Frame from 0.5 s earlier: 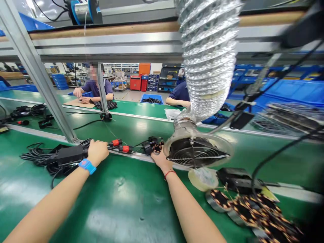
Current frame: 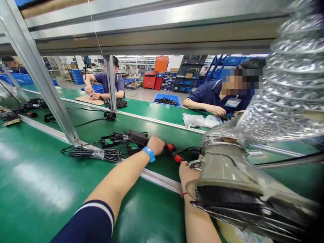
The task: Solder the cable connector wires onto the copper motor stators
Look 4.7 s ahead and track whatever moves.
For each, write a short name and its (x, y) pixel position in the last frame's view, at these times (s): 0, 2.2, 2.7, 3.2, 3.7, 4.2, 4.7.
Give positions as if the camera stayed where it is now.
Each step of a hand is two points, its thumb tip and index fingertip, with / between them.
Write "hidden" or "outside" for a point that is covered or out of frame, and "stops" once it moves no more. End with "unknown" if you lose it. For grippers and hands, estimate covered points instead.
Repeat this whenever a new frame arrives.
black cable bundle with red connectors: (139, 142) (121, 135) stops
copper stators with black caps: (195, 164) (187, 220) stops
left hand: (163, 149)/(160, 146) (127, 219)/(137, 211) (112, 135)/(108, 134) outside outside outside outside

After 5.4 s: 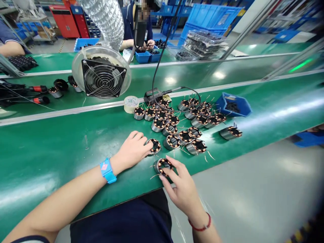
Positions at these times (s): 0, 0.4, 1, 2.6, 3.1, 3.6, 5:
copper-wound motor stator: (153, 146) (136, 148) (134, 141) (117, 141) stops
copper-wound motor stator: (164, 167) (140, 173) (135, 163) (153, 134) stops
left hand: (150, 151)/(149, 146) (132, 154)/(129, 151) (129, 147)/(130, 143) (111, 132)/(107, 140) (111, 135)/(110, 138) (110, 144)/(109, 142) (105, 127)/(105, 132)
right hand: (163, 176)/(160, 171) (140, 183)/(136, 178) (131, 170)/(129, 167) (115, 149)/(109, 134) (118, 144)/(114, 126) (117, 144)/(115, 126) (115, 145)/(115, 123)

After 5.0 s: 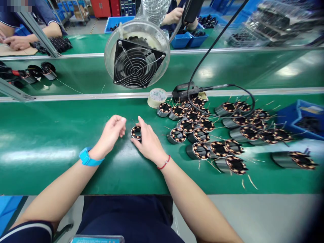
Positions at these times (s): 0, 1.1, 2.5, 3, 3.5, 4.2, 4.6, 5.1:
copper-wound motor stator: (137, 133) (147, 123) stops
copper-wound motor stator: (177, 136) hidden (139, 151) (140, 152) (141, 149) (139, 149) (139, 151) (142, 148)
left hand: (127, 120)/(126, 124) (137, 145)/(139, 144) (136, 132)/(138, 136) (124, 128)/(128, 127) (130, 154)/(128, 163) (135, 140)/(135, 145) (134, 139)/(126, 145) (140, 140)/(133, 146)
right hand: (133, 138)/(137, 116) (176, 133)/(177, 117) (134, 158)/(136, 140) (134, 158)/(138, 139) (136, 155)/(141, 138) (136, 158)/(140, 139) (133, 159)/(140, 139) (139, 155)/(143, 137)

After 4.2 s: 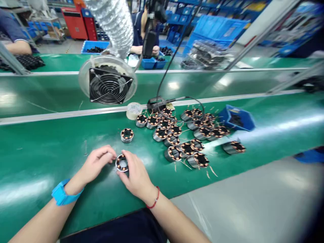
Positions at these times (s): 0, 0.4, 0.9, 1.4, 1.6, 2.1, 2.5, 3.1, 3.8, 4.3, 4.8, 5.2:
copper-wound motor stator: (127, 135) (127, 135) (127, 135) (127, 135) (127, 135) (127, 135) (127, 135) (117, 155) (115, 154) (118, 150) (130, 134) (133, 133)
copper-wound motor stator: (122, 163) (121, 163) (126, 161) (128, 161) (127, 161) (129, 160) (150, 139) stops
left hand: (116, 154)/(117, 159) (116, 153)/(108, 161) (121, 153)/(115, 161) (120, 156)/(116, 162) (120, 153)/(120, 161) (125, 165)/(121, 174) (116, 150)/(116, 154) (108, 142)/(106, 151) (107, 147)/(102, 157) (113, 149)/(111, 161) (114, 151)/(117, 153) (117, 153)/(117, 156)
right hand: (120, 172)/(122, 152) (117, 174)/(121, 152) (122, 168)/(125, 150) (123, 167)/(125, 150) (123, 168)/(125, 151) (127, 166)/(127, 150) (145, 146)/(147, 134) (117, 162)/(114, 143) (116, 162)/(113, 142) (119, 157)/(117, 138) (133, 140)/(130, 128) (165, 146)/(175, 135)

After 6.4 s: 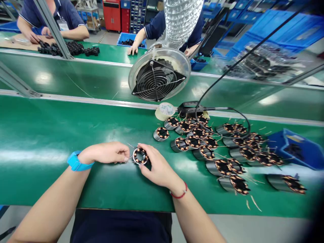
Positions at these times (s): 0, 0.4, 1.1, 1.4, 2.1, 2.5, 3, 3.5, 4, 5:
copper-wound motor stator: (140, 156) (142, 155) (140, 156) (148, 149) (147, 149) (149, 150) (159, 142) (159, 138) stops
copper-wound motor stator: (204, 153) (204, 153) (204, 153) (204, 153) (204, 153) (204, 153) (204, 153) (203, 153) (202, 140) (148, 156)
left hand: (129, 160)/(124, 163) (134, 148)/(129, 153) (138, 142)/(136, 150) (139, 154)/(136, 157) (139, 138)/(139, 146) (143, 146)/(141, 152) (142, 148)/(140, 153) (141, 151)/(139, 154) (142, 156)/(142, 158) (143, 150)/(144, 147)
right hand: (143, 164)/(138, 145) (137, 165)/(141, 142) (139, 165)/(139, 143) (146, 156)/(150, 136) (145, 157)/(148, 137) (147, 157)/(148, 140) (160, 147)/(163, 135) (195, 151)/(193, 137) (199, 149)/(212, 143) (143, 160)/(148, 144)

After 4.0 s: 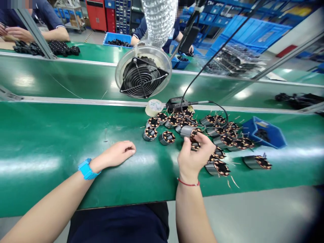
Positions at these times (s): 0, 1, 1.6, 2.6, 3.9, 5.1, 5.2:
copper-wound motor stator: (189, 132) (140, 151) (142, 149) (141, 151) (138, 155) (163, 129) (163, 129)
left hand: (135, 152)/(136, 154) (136, 145)/(136, 143) (126, 150)/(128, 154) (130, 145)/(132, 150) (129, 144)/(130, 146) (130, 149)/(132, 151) (130, 150)/(132, 151)
right hand: (186, 139)/(197, 133) (136, 155)/(140, 140) (138, 155)/(144, 139) (137, 157)/(140, 142) (136, 164)/(137, 144) (176, 137)/(176, 124) (179, 126)/(175, 116)

